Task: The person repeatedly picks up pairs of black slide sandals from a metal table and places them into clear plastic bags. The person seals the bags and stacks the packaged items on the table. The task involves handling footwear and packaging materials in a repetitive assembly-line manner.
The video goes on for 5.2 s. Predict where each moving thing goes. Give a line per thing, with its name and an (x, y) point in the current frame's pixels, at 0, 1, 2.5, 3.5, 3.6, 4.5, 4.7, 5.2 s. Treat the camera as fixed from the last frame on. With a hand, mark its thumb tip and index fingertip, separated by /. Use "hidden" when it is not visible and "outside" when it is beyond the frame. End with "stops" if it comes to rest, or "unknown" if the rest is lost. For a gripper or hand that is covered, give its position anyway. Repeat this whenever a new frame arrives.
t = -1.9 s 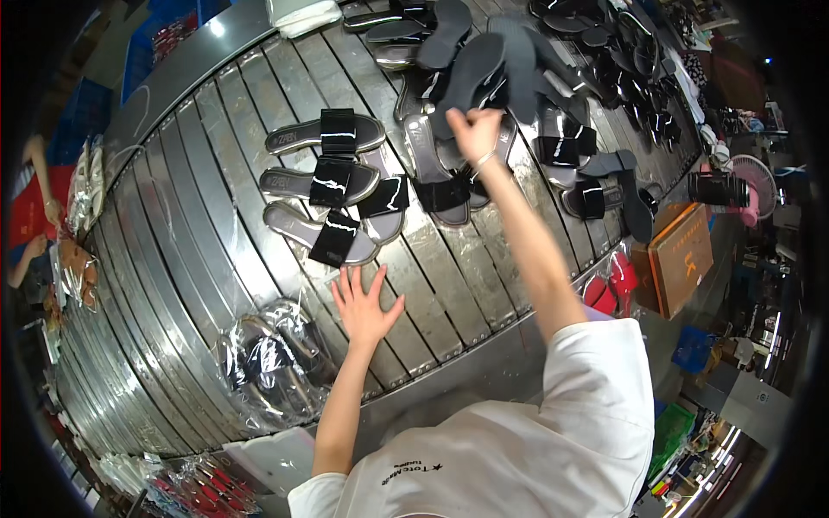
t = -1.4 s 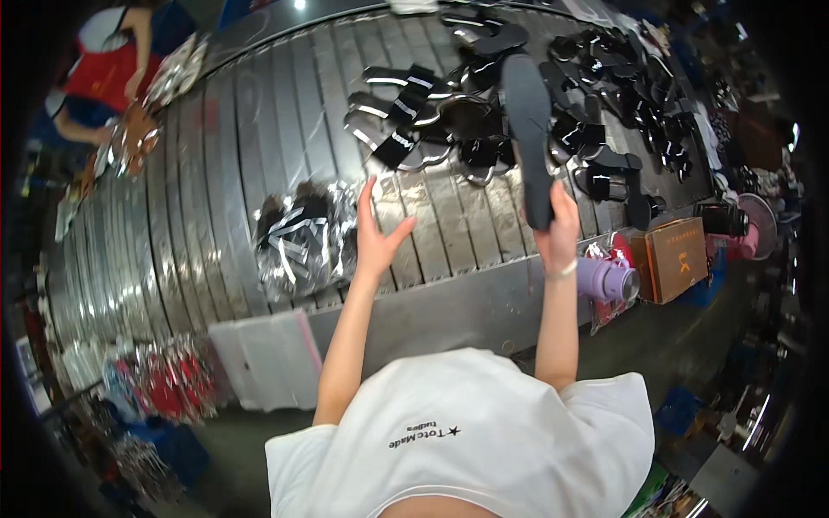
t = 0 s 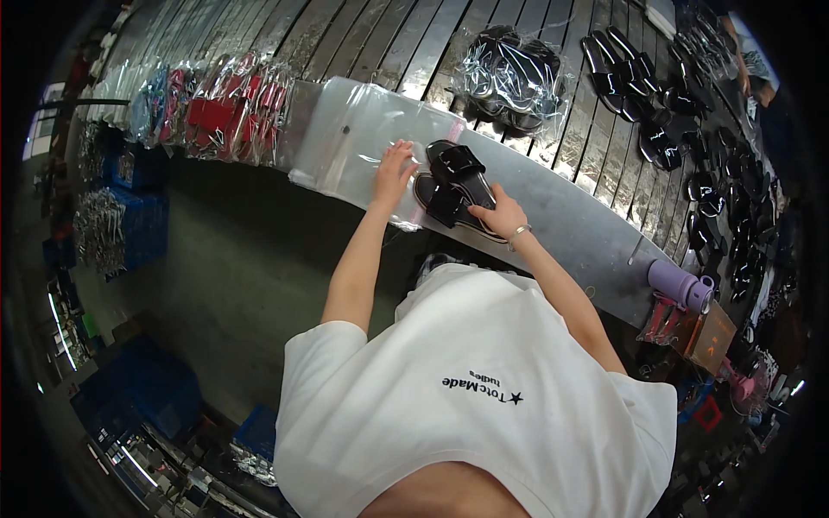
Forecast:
black slide sandal: (460, 171) (515, 144) (614, 212) (601, 220) (594, 224) (529, 73) (550, 87) (550, 87)
black slide sandal: (449, 207) (469, 163) (575, 182) (554, 184) (548, 189) (475, 59) (485, 73) (497, 67)
clear plastic bag: (369, 149) (494, 153) (583, 216) (576, 207) (568, 212) (508, 61) (521, 77) (524, 74)
black slide sandal: (601, 74) (601, 74) (601, 74) (601, 74) (601, 74) (601, 74) (601, 74) (669, 118)
left hand: (412, 161)/(408, 156) (492, 217)/(511, 200) (550, 229)/(550, 221) (532, 206)/(535, 205) (529, 200)/(528, 204) (468, 35)/(454, 44) (490, 59)/(461, 54) (480, 55)/(462, 49)
right hand: (471, 209)/(489, 191) (510, 193)/(520, 189) (580, 242)/(586, 237) (583, 259)/(582, 254) (579, 254)/(577, 253) (539, 70)/(543, 85) (587, 83)/(589, 100) (668, 140)/(663, 136)

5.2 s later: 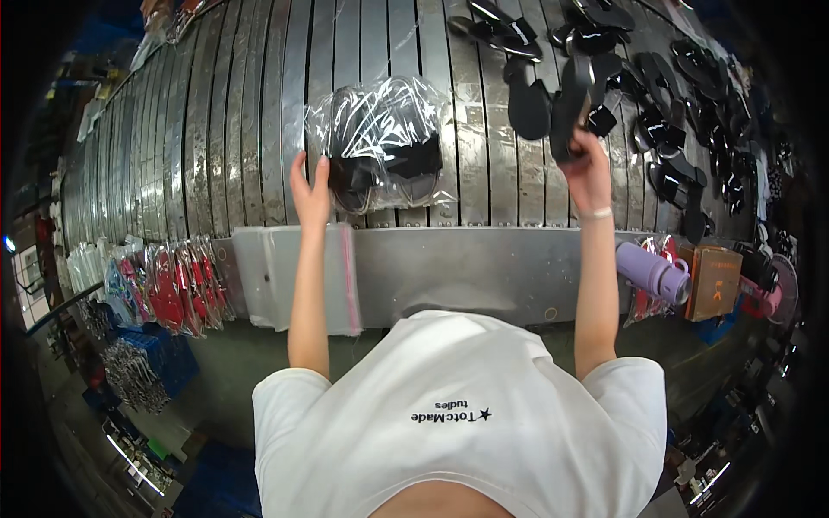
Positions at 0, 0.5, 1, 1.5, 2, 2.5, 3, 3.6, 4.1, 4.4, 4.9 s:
black slide sandal: (570, 104) (544, 253) (471, 255) (378, 265) (327, 271) (526, 226) (534, 228) (522, 230) (520, 255) (521, 172) (406, 132)
black slide sandal: (527, 101) (488, 266) (443, 256) (374, 292) (319, 309) (441, 244) (486, 221) (478, 224) (474, 244) (412, 154) (346, 140)
clear plastic bag: (295, 278) (295, 278) (295, 278) (300, 285) (324, 312) (461, 219) (504, 246) (495, 247) (495, 249) (451, 152) (369, 144)
black slide sandal: hidden hidden hidden hidden hidden hidden hidden hidden (578, 117) (578, 117) (575, 99)
left hand: (323, 162)/(310, 155) (462, 234)/(445, 218) (452, 262)/(439, 241) (307, 274)/(307, 274) (399, 330)/(403, 316) (487, 318)/(483, 277) (475, 270)/(480, 274) (429, 291)/(435, 289) (455, 261)/(456, 267) (388, 221)/(399, 214) (320, 178)/(320, 173)
right hand: (576, 135)/(570, 128) (530, 283)/(565, 254) (475, 289)/(508, 248) (403, 290)/(414, 252) (376, 305)/(375, 280) (500, 260)/(505, 260) (508, 269)/(533, 251) (547, 364)/(545, 353) (532, 263)/(525, 266) (512, 220)/(511, 219) (561, 114)/(577, 92)

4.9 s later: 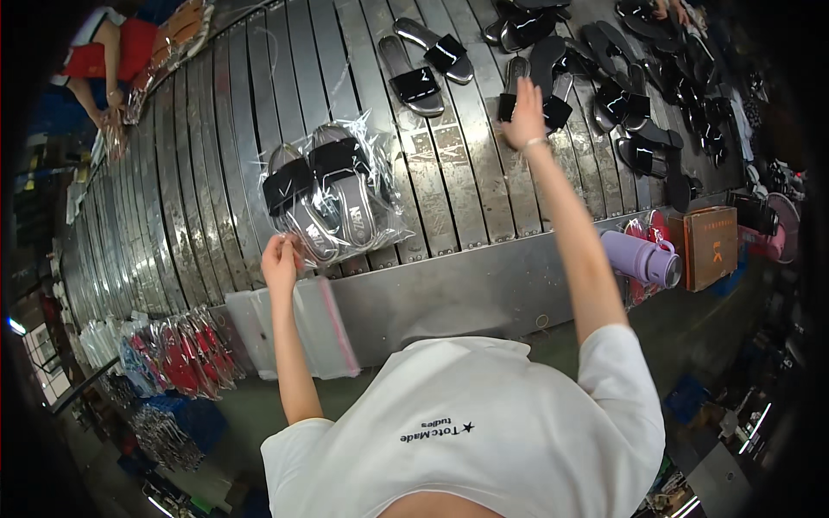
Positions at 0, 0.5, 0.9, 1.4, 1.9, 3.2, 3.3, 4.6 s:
black slide sandal: (554, 104) (494, 226) (443, 259) (345, 308) (332, 336) (516, 243) (521, 249) (504, 246)
black slide sandal: (514, 97) (411, 274) (404, 312) (336, 333) (332, 356) (462, 246) (469, 246) (454, 250)
clear plastic bag: (295, 330) (295, 330) (295, 330) (286, 338) (296, 346) (494, 254) (494, 255) (479, 275)
left hand: (287, 239)/(287, 234) (421, 304)/(384, 264) (404, 306)/(391, 301) (311, 322)/(313, 313) (302, 348)/(300, 339) (467, 308)/(464, 290) (464, 296)/(460, 281) (426, 324)/(429, 308)
right hand: (507, 115)/(517, 88) (520, 222)/(511, 217) (472, 287)/(490, 260) (384, 336)/(393, 305) (361, 354)/(371, 323) (487, 272)/(500, 267) (497, 267)/(514, 262) (563, 352)/(558, 343)

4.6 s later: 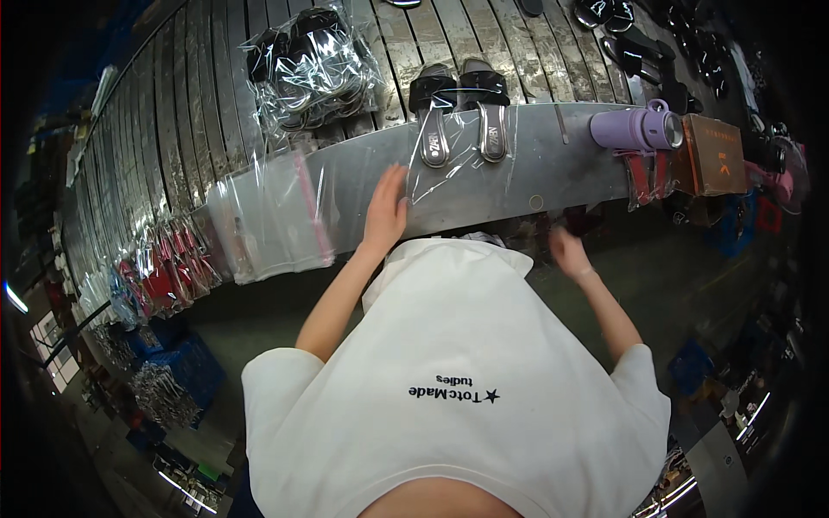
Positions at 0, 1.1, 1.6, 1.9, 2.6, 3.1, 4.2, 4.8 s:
black slide sandal: (487, 109) (334, 48) stops
black slide sandal: (434, 113) (269, 93) (274, 77) stops
clear plastic bag: (462, 140) (278, 44) (305, 50) (302, 59) stops
black slide sandal: outside outside outside outside (486, 126) (398, 184) (392, 169) (410, 166)
black slide sandal: outside outside outside outside (428, 143) (391, 207) (381, 203) (370, 205)
clear plastic bag: (272, 218) (272, 218) (272, 218) (272, 218) (272, 218) (270, 220) (279, 215) (343, 209)
left hand: (405, 194)/(408, 176) (292, 3)/outside (305, 35)/(288, 21) (293, 61)/(289, 50) (432, 180)/(421, 159) (340, 193)/(332, 182) (312, 192)/(312, 187) (395, 186)/(403, 170)
right hand: (565, 258)/(560, 248) (319, 23)/(347, 30) outside outside (472, 167)/(480, 169) (427, 214)/(436, 192) (419, 208)/(424, 177) (429, 208)/(433, 185)

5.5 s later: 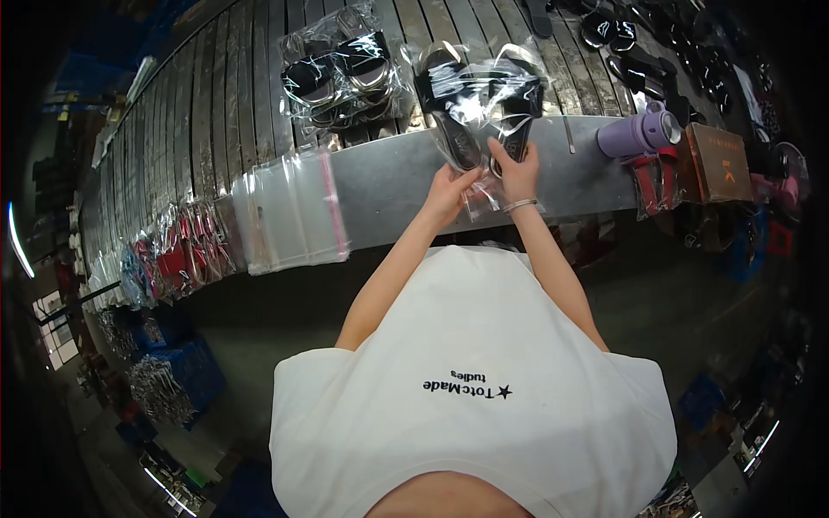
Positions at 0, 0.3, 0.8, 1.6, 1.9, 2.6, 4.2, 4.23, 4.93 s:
black slide sandal: (514, 106) (508, 122) (495, 123) (483, 64) (355, 24) (360, 42) stops
black slide sandal: (448, 106) (455, 126) (444, 130) (403, 86) (290, 56) (308, 63) stops
clear plastic bag: (479, 117) (482, 143) (471, 159) (440, 78) (322, 40) (336, 56) stops
black slide sandal: (535, 4) (535, 4) (535, 4) (535, 4) (535, 4) (550, 5) (353, 171) (357, 169) (319, 189)
black slide sandal: hidden hidden hidden hidden hidden hidden (353, 198) (354, 196) (318, 226)
left hand: (473, 173)/(478, 164) (462, 182)/(466, 182) (425, 209)/(437, 217) (383, 124)/(395, 129) (288, 88)/(295, 92) (302, 71)/(297, 57) (306, 197)/(304, 193) (304, 198)/(303, 194) (348, 206)/(347, 191)
right hand: (492, 146)/(510, 141) (502, 170)/(512, 155) (543, 259)/(544, 250) (509, 98)/(502, 105) (368, 50)/(379, 54) (580, 35)/(580, 29) (387, 192)/(399, 169) (388, 191)/(400, 168) (359, 210)/(370, 187)

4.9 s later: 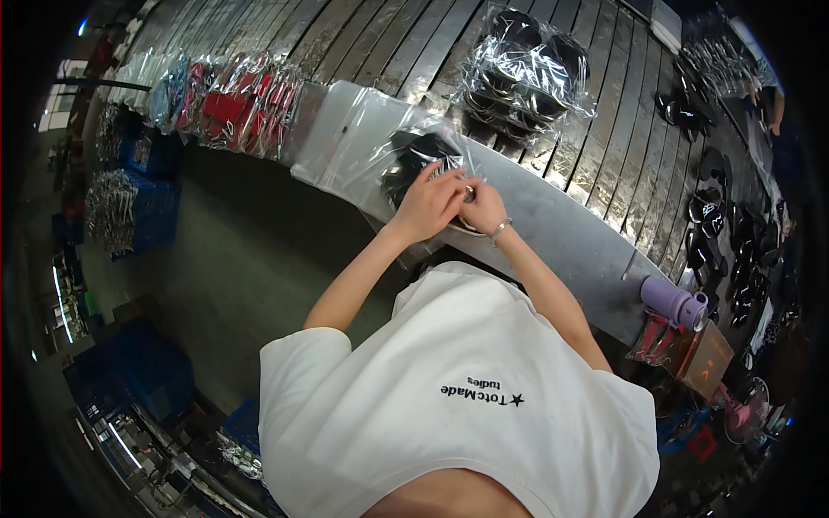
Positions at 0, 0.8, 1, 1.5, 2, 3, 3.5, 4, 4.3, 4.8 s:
black slide sandal: (434, 158) (686, 177) (710, 199) (707, 203) (599, 230) (598, 215) (579, 223) (593, 74) (544, 108) (545, 90)
black slide sandal: (407, 188) (627, 156) (657, 179) (654, 173) (570, 204) (566, 186) (568, 192) (530, 45) (496, 87) (494, 66)
clear plastic bag: (417, 166) (661, 157) (702, 165) (699, 163) (574, 232) (569, 220) (576, 217) (575, 37) (534, 77) (543, 70)
left hand: (454, 196)/(464, 183) (578, 223)/(593, 197) (588, 210)/(597, 196) (597, 206)/(605, 204) (545, 250)/(548, 240) (519, 223)/(527, 216) (568, 196)/(544, 197) (626, 7)/outside (550, 72)/(554, 44) (530, 63)/(533, 33)
right hand: (449, 200)/(466, 186) (651, 197)/(649, 197) (667, 218)/(663, 217) (666, 209)/(663, 213) (565, 246)/(595, 245) (572, 313)/(577, 300) (588, 241)/(592, 243) (610, 38)/(603, 58) (555, 79)/(555, 103) (649, 93)/(662, 103)

